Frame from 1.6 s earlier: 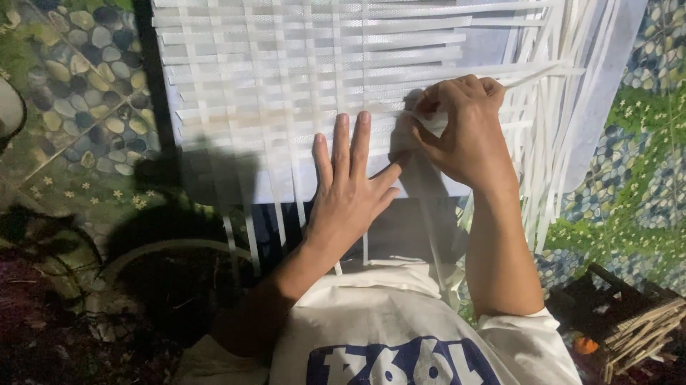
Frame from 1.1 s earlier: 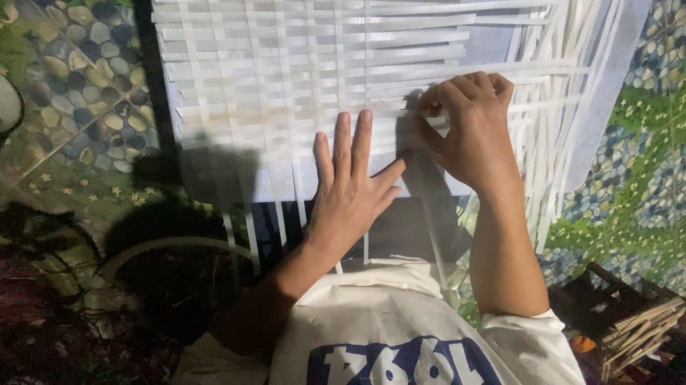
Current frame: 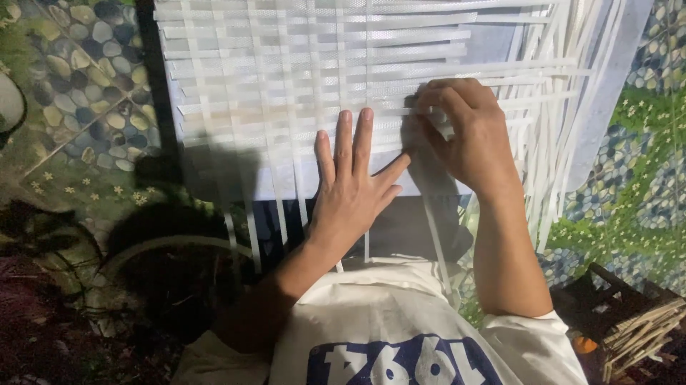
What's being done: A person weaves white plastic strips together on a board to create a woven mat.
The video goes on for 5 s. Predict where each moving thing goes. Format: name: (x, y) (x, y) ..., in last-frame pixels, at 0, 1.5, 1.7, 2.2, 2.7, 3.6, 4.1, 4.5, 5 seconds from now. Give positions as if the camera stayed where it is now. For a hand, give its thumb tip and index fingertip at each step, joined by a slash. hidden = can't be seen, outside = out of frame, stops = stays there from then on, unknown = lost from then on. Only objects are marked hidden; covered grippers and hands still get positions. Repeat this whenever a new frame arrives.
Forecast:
white plastic weaving strip: (428, 212) (434, 207) (435, 204) (433, 200) (435, 201) (419, 203) (409, 203) (390, 204) (389, 203)
left hand: (403, 184)/(405, 156) (403, 181)/(413, 138) (389, 144)/(380, 87) (403, 138)/(375, 91) (376, 124)/(389, 100) (379, 117)/(388, 104) (377, 120)/(400, 103) (379, 118)/(401, 100) (377, 118)/(401, 97)
right hand: (420, 115)/(420, 109) (422, 125)/(422, 108) (424, 120)/(420, 103) (409, 115)/(414, 101) (417, 121)/(421, 100) (426, 219)/(421, 220) (414, 227)/(406, 231) (398, 231)/(386, 237) (430, 195)/(429, 190)

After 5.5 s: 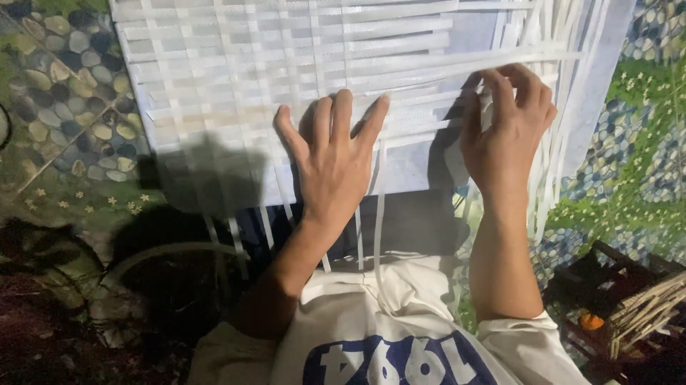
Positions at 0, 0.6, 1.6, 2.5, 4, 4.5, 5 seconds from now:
white plastic weaving strip: (381, 203) (381, 203) (380, 201) (403, 200) stops
left hand: (352, 138)/(380, 94) (352, 138)/(380, 97) (359, 135)/(378, 98) (349, 124)/(354, 112) (361, 127)/(359, 83) (359, 128)/(359, 84) (360, 124)/(354, 77)
right hand: (472, 96)/(479, 73) (474, 82)/(480, 76) (392, 97)/(432, 69) (419, 100)/(432, 90) (419, 51)/(421, 48) (418, 63)/(419, 60) (414, 56)/(419, 58)

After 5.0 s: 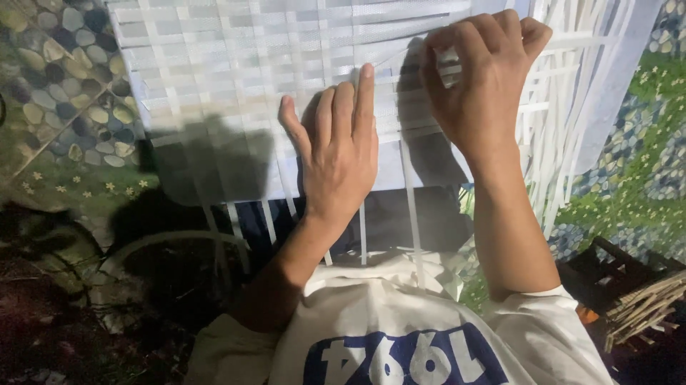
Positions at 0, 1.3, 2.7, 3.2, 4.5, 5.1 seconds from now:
white plastic weaving strip: (411, 197) (411, 197) (408, 189) (408, 187) (421, 177) (413, 176)
left hand: (366, 115)/(362, 66) (370, 117)/(355, 63) (370, 112)/(361, 64) (368, 109)/(360, 65) (391, 115)/(359, 66) (379, 116)/(371, 72)
right hand: (427, 44)/(432, 46) (412, 49)/(429, 53) (410, 201)/(415, 190) (410, 197)/(414, 188) (421, 184)/(431, 175) (411, 183)/(428, 169)

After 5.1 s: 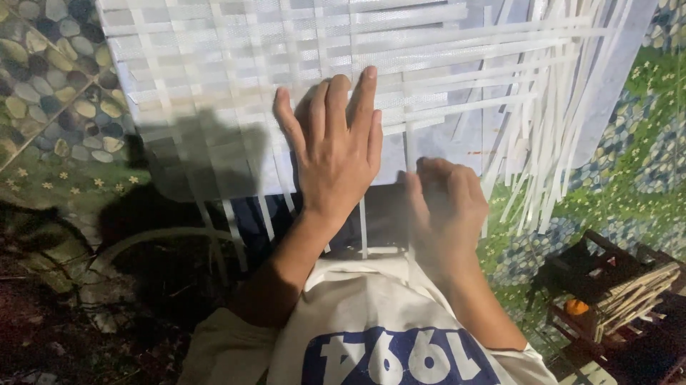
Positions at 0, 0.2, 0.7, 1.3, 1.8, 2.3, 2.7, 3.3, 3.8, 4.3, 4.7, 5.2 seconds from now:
left hand: (376, 111)/(369, 66) (378, 111)/(366, 65) (387, 111)/(367, 62) stops
right hand: (408, 178)/(425, 165) (408, 167)/(415, 153) (423, 167)/(428, 152) (429, 173)/(433, 158) (423, 165)/(428, 156) (408, 163)/(404, 163) (417, 144)/(419, 135) (492, 57)/(504, 28) (468, 51)/(470, 41) (460, 55)/(476, 47) (449, 59)/(453, 50) (411, 65)/(446, 53)

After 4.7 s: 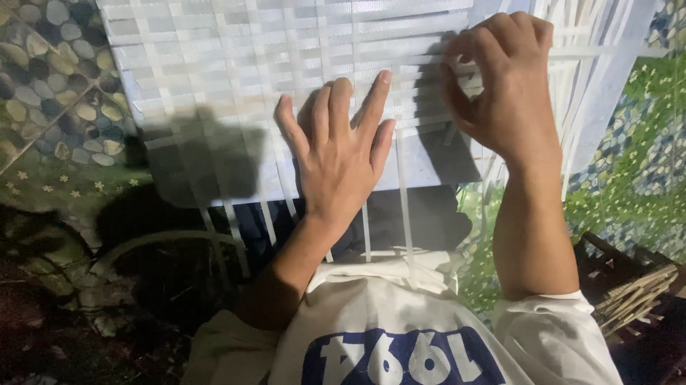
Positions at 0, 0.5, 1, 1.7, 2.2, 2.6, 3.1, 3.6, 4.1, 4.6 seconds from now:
left hand: (392, 118)/(382, 71) (390, 118)/(382, 71) (390, 120)/(381, 72) (393, 113)/(371, 63) (388, 110)/(355, 49) (389, 108)/(371, 41) (390, 110)/(370, 45) (388, 106)/(368, 41) (416, 107)/(366, 43) (382, 97)/(366, 45)
right hand: (449, 64)/(453, 54) (411, 70)/(446, 58) (426, 64)/(436, 51) (412, 221)/(415, 215) (405, 213)/(406, 209) (405, 211)/(405, 208) (403, 207)/(403, 208) (403, 213)/(404, 218) (403, 211)/(403, 215) (419, 172)/(427, 169)

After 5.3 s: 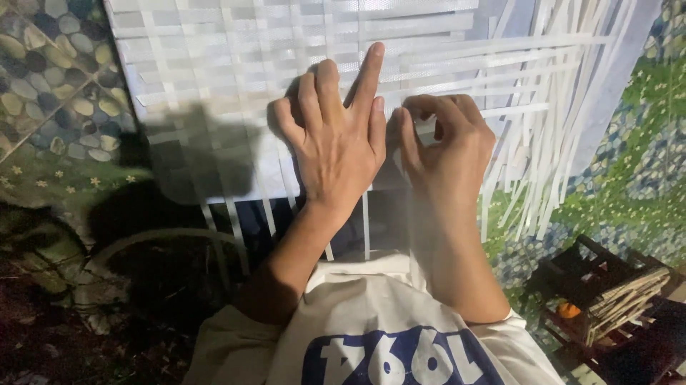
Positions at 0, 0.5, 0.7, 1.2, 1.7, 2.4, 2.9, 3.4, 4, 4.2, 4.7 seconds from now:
right hand: (402, 118)/(407, 109) (405, 112)/(410, 113) (399, 135)/(416, 107) (407, 152)/(415, 149) (415, 162)/(417, 152) (410, 146)/(409, 151) (469, 56)/(474, 26) (466, 48)/(463, 41) (463, 50)/(476, 36) (470, 46)/(479, 26) (469, 46)/(492, 10)

